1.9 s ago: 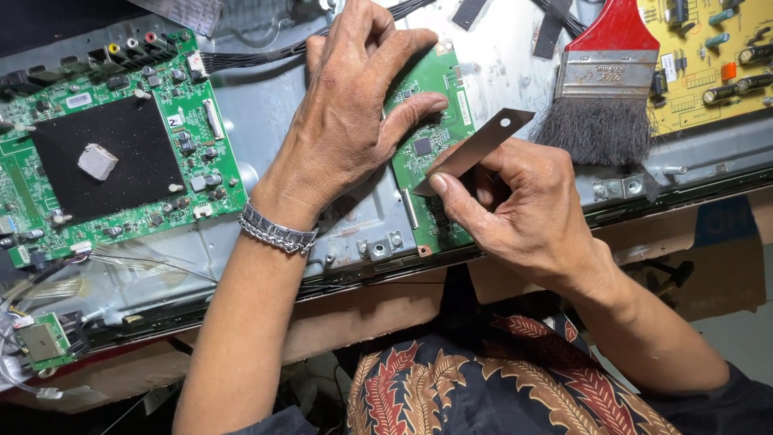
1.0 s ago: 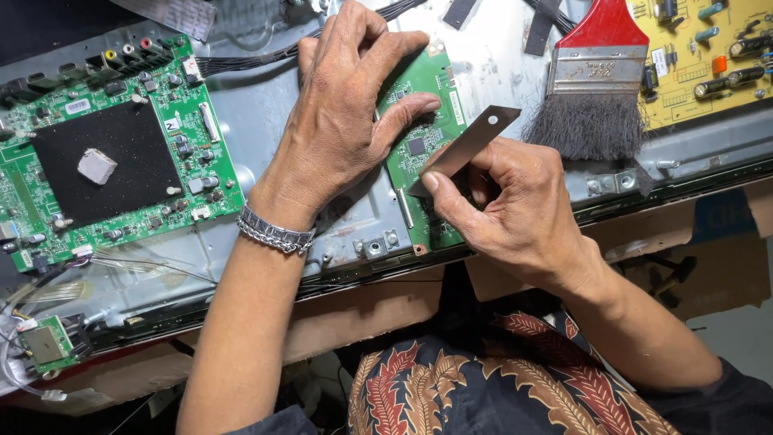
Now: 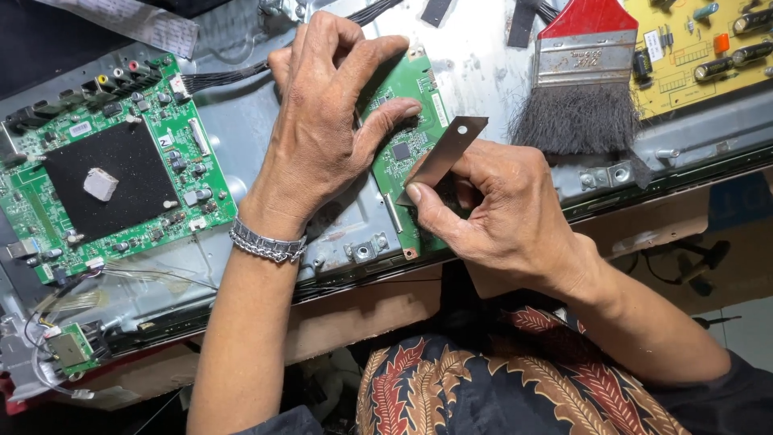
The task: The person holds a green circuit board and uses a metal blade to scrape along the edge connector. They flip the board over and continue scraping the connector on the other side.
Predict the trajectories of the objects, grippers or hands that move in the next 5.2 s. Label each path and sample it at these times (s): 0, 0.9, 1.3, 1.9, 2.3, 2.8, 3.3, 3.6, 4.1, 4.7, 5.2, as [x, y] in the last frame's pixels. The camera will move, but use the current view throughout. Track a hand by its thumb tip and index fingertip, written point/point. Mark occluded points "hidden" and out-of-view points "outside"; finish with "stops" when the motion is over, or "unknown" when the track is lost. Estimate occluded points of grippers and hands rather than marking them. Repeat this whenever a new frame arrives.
metal cutter blade: [443, 156] [449, 158] [462, 176] stops
left hand: [422, 102]/[399, 47] [424, 104]/[407, 48] [423, 103]/[406, 48] [423, 104]/[408, 51] [421, 106]/[406, 54] [422, 282]/[381, 159] [418, 256]/[383, 160] stops
right hand: [415, 186]/[429, 196] [413, 185]/[420, 191] [418, 195]/[417, 199] [416, 199]/[415, 200] [413, 192]/[414, 200] [415, 200]/[411, 203] [414, 196]/[413, 200] [413, 199]/[414, 206] [416, 199]/[413, 201] [414, 200]/[413, 204] [419, 195]/[417, 199]

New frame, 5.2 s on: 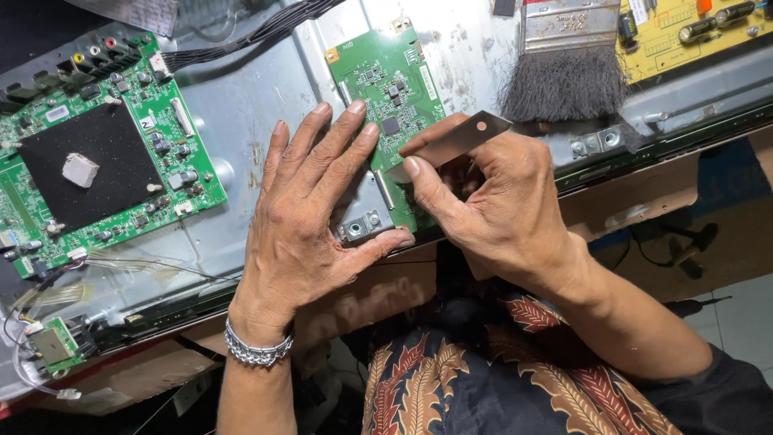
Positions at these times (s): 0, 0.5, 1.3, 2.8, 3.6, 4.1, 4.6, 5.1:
metal cutter blade: [449, 145] [449, 152] [452, 157] [450, 151] [457, 172] stops
right hand: [409, 160]/[408, 166] [411, 165]/[414, 177] [412, 168]/[415, 180] [409, 166]/[405, 174] [416, 184]/[420, 195] [416, 183]/[418, 189] stops

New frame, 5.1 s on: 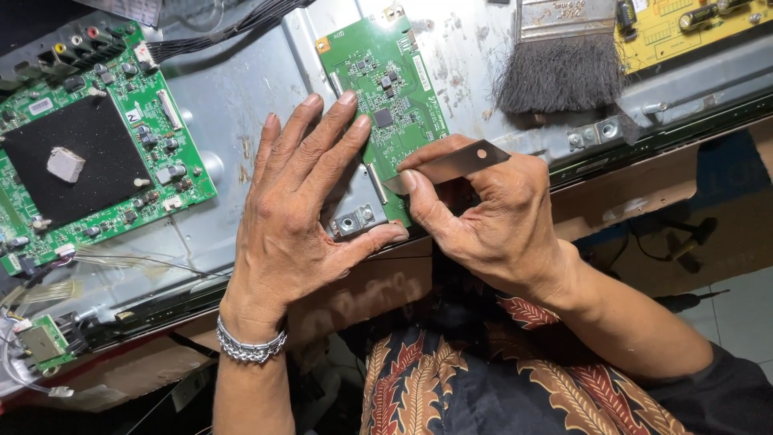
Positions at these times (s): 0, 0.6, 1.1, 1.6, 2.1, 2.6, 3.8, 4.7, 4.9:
right hand: [406, 175]/[408, 180] [406, 184]/[409, 181] [407, 181]/[411, 187] [408, 183]/[411, 179] [411, 187]/[411, 182] [411, 183]/[411, 179] [413, 182]/[414, 172] [407, 179]/[410, 173] [406, 164]/[406, 164]

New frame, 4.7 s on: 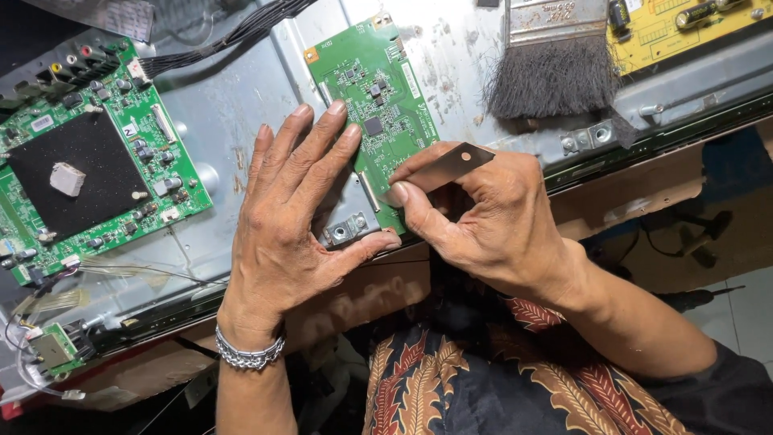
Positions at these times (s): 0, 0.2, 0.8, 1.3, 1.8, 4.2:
narrow green circuit board: [382, 128] [382, 128] [381, 129] [381, 129] [381, 128] [306, 214]
metal cutter blade: [438, 172] [433, 165] [427, 154] [429, 147] [434, 160] [460, 41]
left hand: [399, 234]/[354, 132] [399, 235]/[354, 134] [397, 235]/[352, 133] [398, 234]/[353, 132] [397, 234]/[352, 133] [299, 258]/[282, 252]
right hand: [394, 191]/[398, 184] [393, 176]/[393, 175] [388, 167]/[388, 172] [389, 157]/[389, 163] [393, 175]/[396, 180] [401, 99]/[384, 90]

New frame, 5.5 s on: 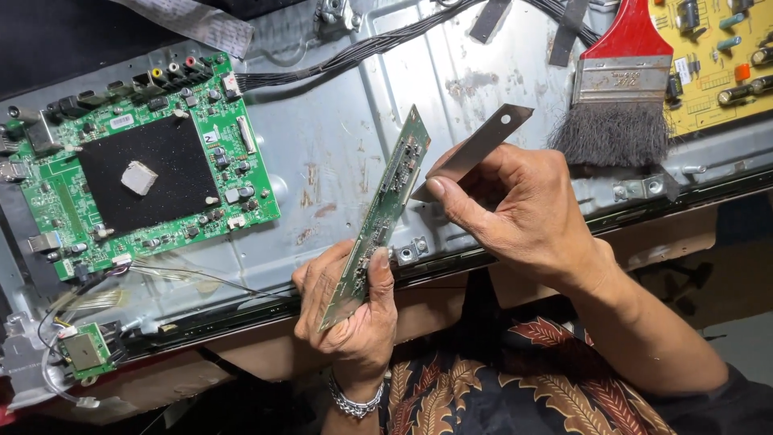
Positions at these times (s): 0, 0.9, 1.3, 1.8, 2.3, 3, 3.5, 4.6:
metal cutter blade: [473, 150] [470, 147] [469, 147] [461, 152] [466, 147] [476, 133] [480, 126] [492, 126]
right hand: [433, 184]/[435, 192] [428, 181]/[437, 196] [427, 180]/[437, 193] [425, 183]/[432, 196] [427, 179]/[436, 196] [433, 165]/[439, 179] [437, 158]/[445, 174] [444, 152]/[448, 164]

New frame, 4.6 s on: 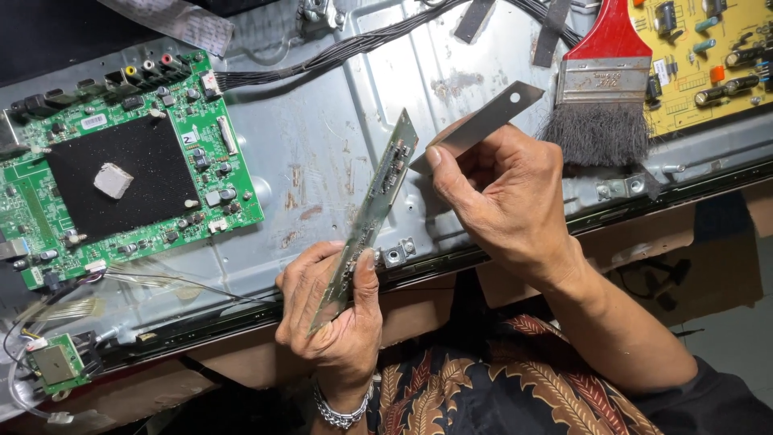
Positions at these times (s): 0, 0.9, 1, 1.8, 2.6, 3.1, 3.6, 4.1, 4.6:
metal cutter blade: [478, 126] [469, 135] [469, 138] [465, 142] [464, 147] [459, 127] [456, 141] stops
left hand: [364, 249]/[356, 258] [366, 249]/[357, 254] [365, 249]/[357, 254] [366, 248]/[356, 253] [367, 246]/[356, 256] [373, 250]/[360, 232] [371, 251]/[362, 248] stops
right hand: [430, 152]/[435, 164] [422, 166]/[432, 180] [423, 165]/[432, 175] [417, 173]/[426, 184] [420, 172]/[428, 179] [415, 155]/[420, 167] [413, 163]/[418, 178] stops

